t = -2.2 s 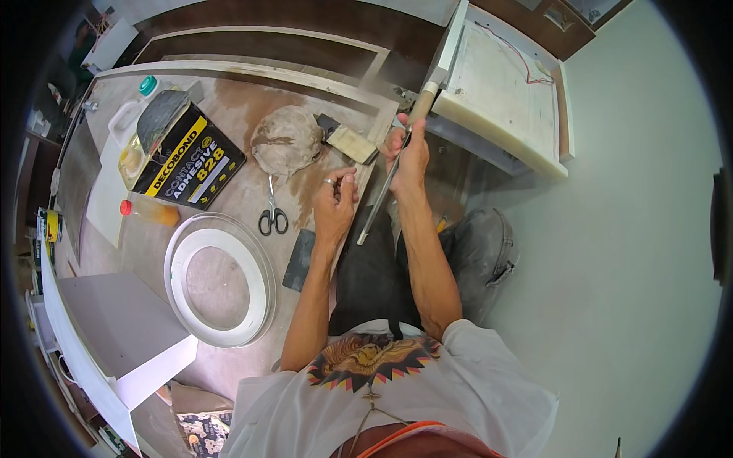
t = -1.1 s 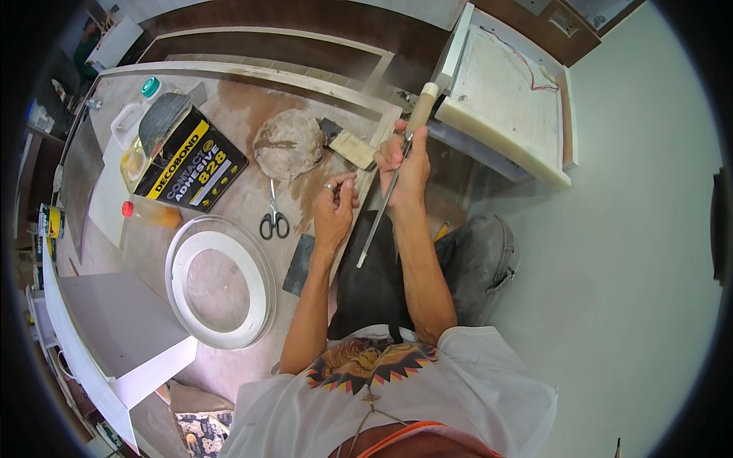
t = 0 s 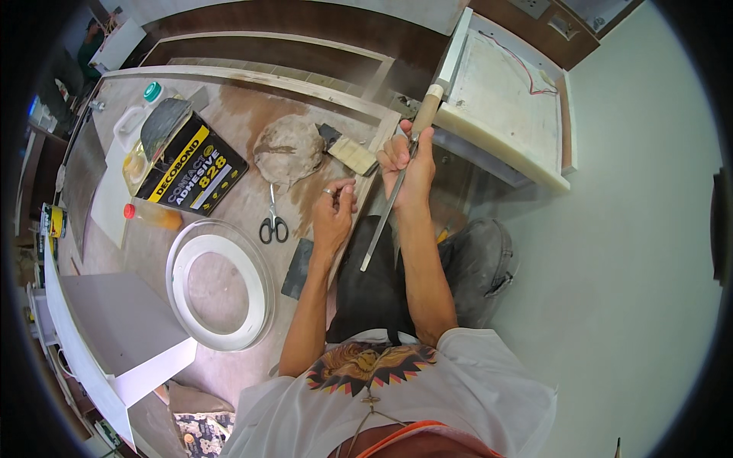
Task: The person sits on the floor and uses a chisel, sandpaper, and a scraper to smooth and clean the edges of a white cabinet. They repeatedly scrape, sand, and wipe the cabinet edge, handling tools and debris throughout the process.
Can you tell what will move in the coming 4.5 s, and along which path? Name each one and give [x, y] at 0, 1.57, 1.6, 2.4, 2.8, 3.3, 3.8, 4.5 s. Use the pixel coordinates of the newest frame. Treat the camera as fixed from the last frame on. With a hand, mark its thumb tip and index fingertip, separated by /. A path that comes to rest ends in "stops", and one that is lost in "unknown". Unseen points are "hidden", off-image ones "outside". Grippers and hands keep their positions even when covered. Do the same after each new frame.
metal file with wooden handle: [403, 174] [401, 177] [402, 176] [290, 160] [278, 154] [250, 164] stops
black-handled scissors: [273, 216] [273, 216] [273, 216] [273, 216] [273, 216] [271, 217] [287, 222] [305, 189]
left hand: [348, 187]/[354, 183] [353, 188]/[357, 184] [353, 187]/[357, 183] [377, 194]/[374, 193] [377, 201]/[369, 190] [371, 194]/[369, 190] [374, 193]/[370, 191] [368, 201]/[364, 196]
right hand: [431, 127]/[403, 124] [430, 132]/[404, 130] [431, 131]/[405, 128] [304, 117]/[296, 123] [273, 128]/[279, 121] [282, 223]/[294, 211] [299, 220]/[301, 209] [316, 193]/[313, 178]

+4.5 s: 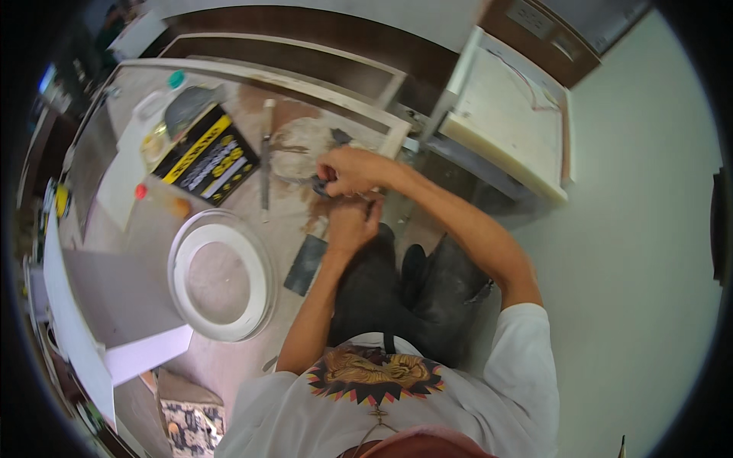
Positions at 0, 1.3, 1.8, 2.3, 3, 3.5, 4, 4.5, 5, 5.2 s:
black-handled scissors: [322, 183] [479, 106] [482, 108] [480, 105] [493, 90] [454, 174] [472, 153] [474, 156] [462, 171] [468, 160]
right hand: [330, 191]/[328, 178] [493, 121]/[501, 108] [494, 121]/[502, 109] [492, 117]/[499, 104] [496, 105]/[510, 101] [453, 182]/[461, 178] [472, 147]/[474, 145] [474, 156]/[475, 149] [455, 187]/[464, 180] [464, 170]/[470, 167]

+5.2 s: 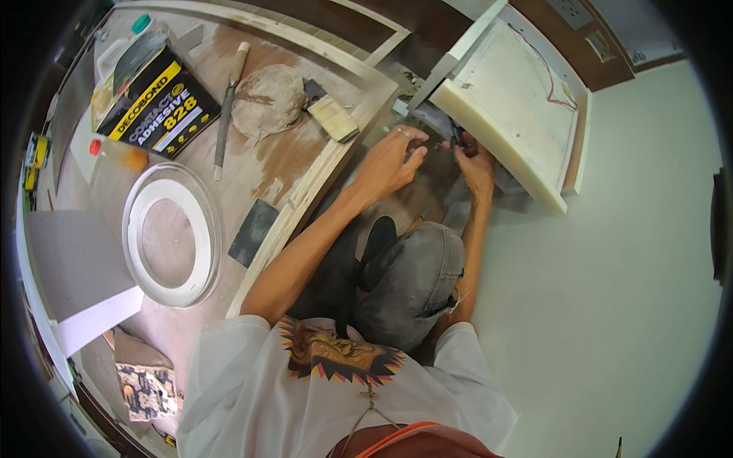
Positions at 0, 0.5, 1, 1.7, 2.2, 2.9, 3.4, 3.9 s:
black-handled scissors: [457, 134] [438, 138] [420, 129] [384, 109] [388, 66] [395, 56] [410, 56] [416, 60]
left hand: [421, 150]/[420, 138] [424, 149]/[423, 146] [415, 149]/[405, 135] [372, 115]/[372, 112] [365, 74]/[365, 54] [378, 60]/[373, 52] [392, 53]/[395, 45] [395, 56]/[395, 44]
right hand: [450, 144]/[458, 141] [428, 146]/[435, 141] [408, 141]/[409, 139] [382, 155]/[381, 137] [368, 193]/[366, 173] [376, 196]/[378, 179] [374, 196]/[376, 177] [371, 191]/[373, 174]

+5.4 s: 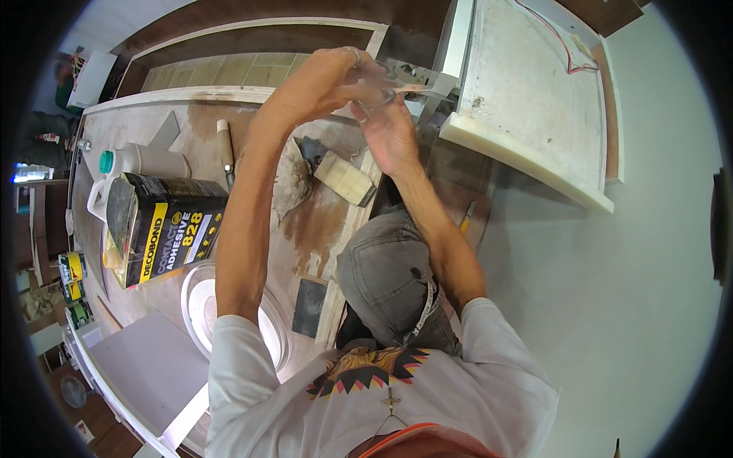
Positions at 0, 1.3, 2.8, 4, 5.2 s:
black-handled scissors: [401, 89] [405, 64] hidden [436, 187] [353, 113]
left hand: [376, 93]/[379, 71] [363, 65]/[364, 54] [380, 86]/[381, 75] [396, 113]/[398, 102] [289, 94]/[292, 86]
right hand: [383, 99]/[381, 80] [398, 69]/[380, 58] [461, 176]/[464, 175] [438, 181]/[447, 179] [342, 110]/[345, 96]

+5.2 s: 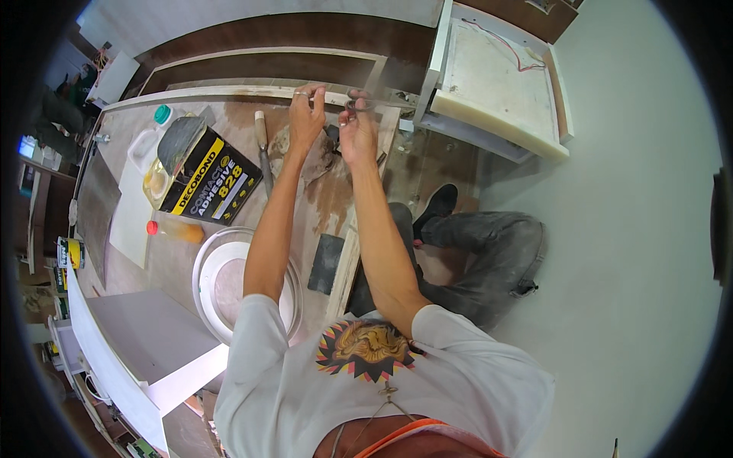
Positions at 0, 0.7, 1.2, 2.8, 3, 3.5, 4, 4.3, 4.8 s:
black-handled scissors: [369, 105] [379, 88] [384, 83] [395, 94] [399, 82] [395, 89] [398, 90] stops
left hand: [323, 91]/[323, 87] [324, 95]/[323, 93] [324, 95]/[324, 92] [321, 99]/[324, 97] [321, 97]/[324, 94] [366, 72]/[371, 67] [386, 67]/[392, 73] [387, 65]/[392, 73] [394, 70]/[392, 74]
right hand: [362, 102]/[363, 94] [372, 86]/[367, 74] [374, 79]/[376, 69] [379, 97]/[382, 78] [387, 82]/[388, 69] [382, 89]/[386, 74] [376, 91]/[376, 82] [375, 91]/[377, 83] [383, 84]/[378, 75]

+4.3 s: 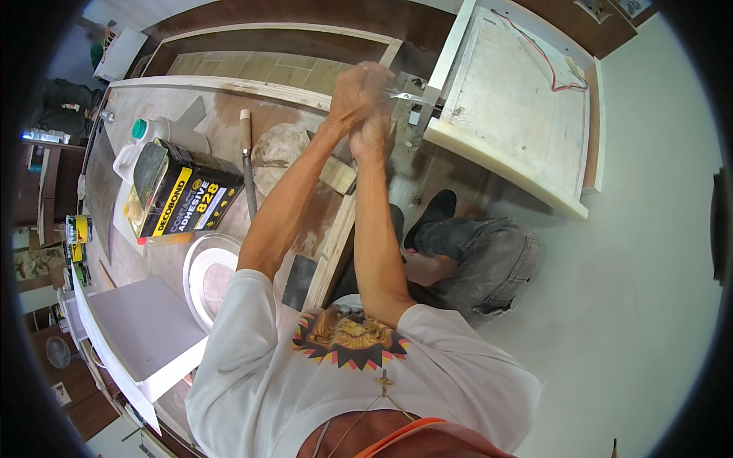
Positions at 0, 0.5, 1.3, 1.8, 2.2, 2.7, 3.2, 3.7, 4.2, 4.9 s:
black-handled scissors: [399, 96] [399, 94] [401, 98] [402, 99] [414, 130] [413, 146] [404, 154] [413, 155] [411, 149] [382, 106]
left hand: [381, 67]/[391, 73] [390, 73]/[391, 74] [393, 78]/[388, 80] [391, 89]/[388, 83] [426, 100]/[429, 92] [421, 92]/[418, 89] [409, 98]/[410, 94] [424, 99]/[423, 97] [415, 107]/[419, 102] [359, 132]/[363, 97]
right hand: [369, 95]/[374, 82] [375, 90]/[375, 74] [377, 100]/[377, 84] [371, 100]/[367, 85] [403, 132]/[396, 123] [412, 148]/[407, 145] [404, 153]/[400, 148] [400, 165]/[397, 160] [401, 159]/[395, 150] [365, 109]/[358, 96]

